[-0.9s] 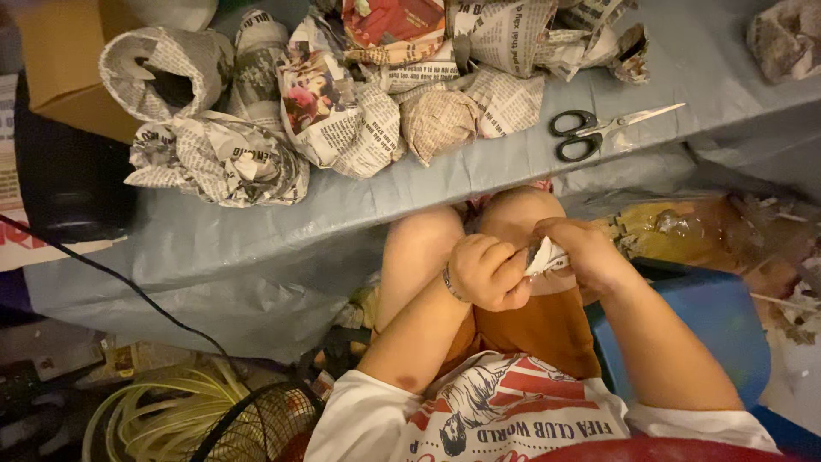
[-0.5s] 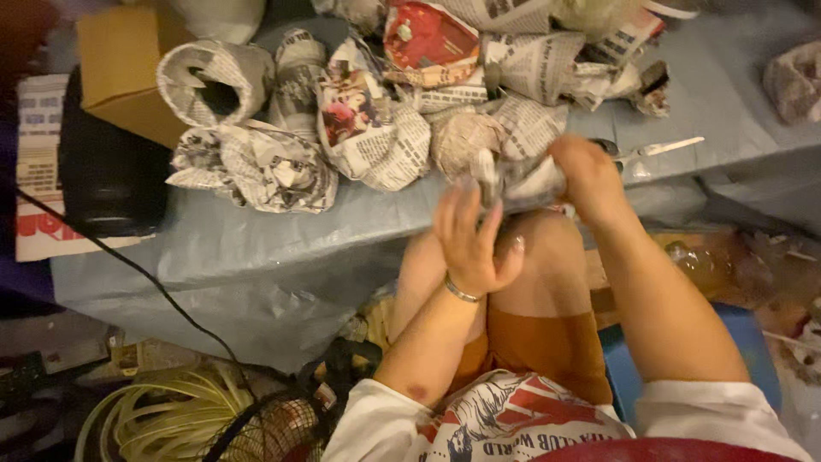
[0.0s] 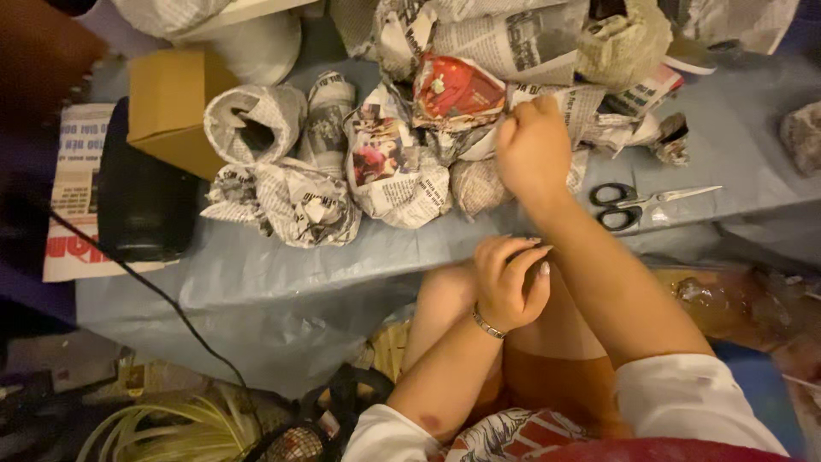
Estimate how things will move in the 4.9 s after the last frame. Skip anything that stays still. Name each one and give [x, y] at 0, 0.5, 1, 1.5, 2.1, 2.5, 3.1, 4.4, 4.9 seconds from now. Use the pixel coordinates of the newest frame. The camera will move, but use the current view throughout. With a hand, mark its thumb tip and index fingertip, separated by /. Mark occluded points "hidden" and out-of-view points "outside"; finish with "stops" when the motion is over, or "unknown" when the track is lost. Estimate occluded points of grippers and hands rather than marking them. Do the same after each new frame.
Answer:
newspaper sheet with teal advert: [738, 22] [738, 22] [738, 22] [745, 124] [757, 271] [673, 253] [746, 244] [626, 252] [624, 257]
left hand: [542, 265]/[543, 248] [526, 269]/[524, 253] [557, 197]/[557, 178] [588, 217]/[589, 200] [607, 257]/[621, 247] [549, 204]/[551, 209] [582, 232]/[580, 237] [554, 216]/[555, 202] [562, 221]/[568, 217]
right hand: [509, 113]/[512, 114] [538, 120]/[552, 93] [741, 29]/outside unknown

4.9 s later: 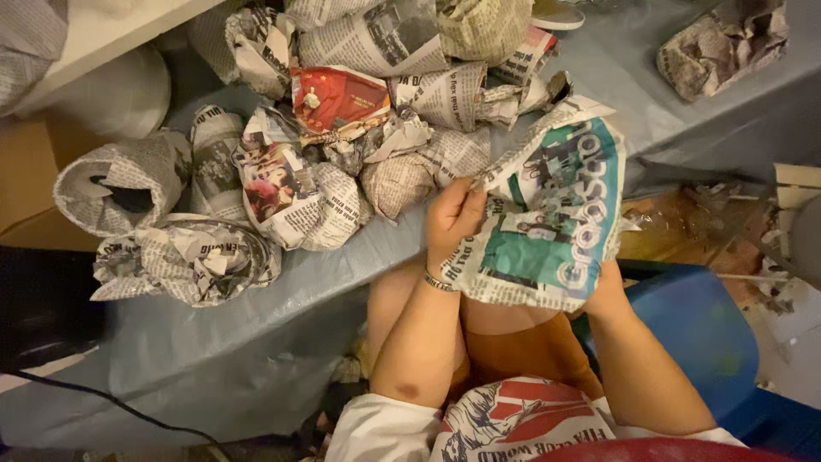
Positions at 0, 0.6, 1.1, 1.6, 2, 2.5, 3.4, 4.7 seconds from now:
newspaper sheet with teal advert: [545, 212] [546, 198] [565, 208] [552, 213] [594, 217] [578, 221] [552, 221] [736, 161]
left hand: [481, 191]/[487, 185] [479, 180]/[487, 192] [503, 189]/[507, 200] [475, 178]/[489, 180] [542, 233]/[533, 209] [517, 198]/[509, 204] [452, 186]/[450, 161] [318, 191]/[331, 187]
right hand: [556, 259]/[560, 232] [550, 247]/[541, 231] [529, 240]/[534, 219] [527, 247]/[528, 232] [553, 237]/[555, 231] [530, 251]/[531, 249] [648, 262]/[643, 245] [803, 163]/[800, 134]

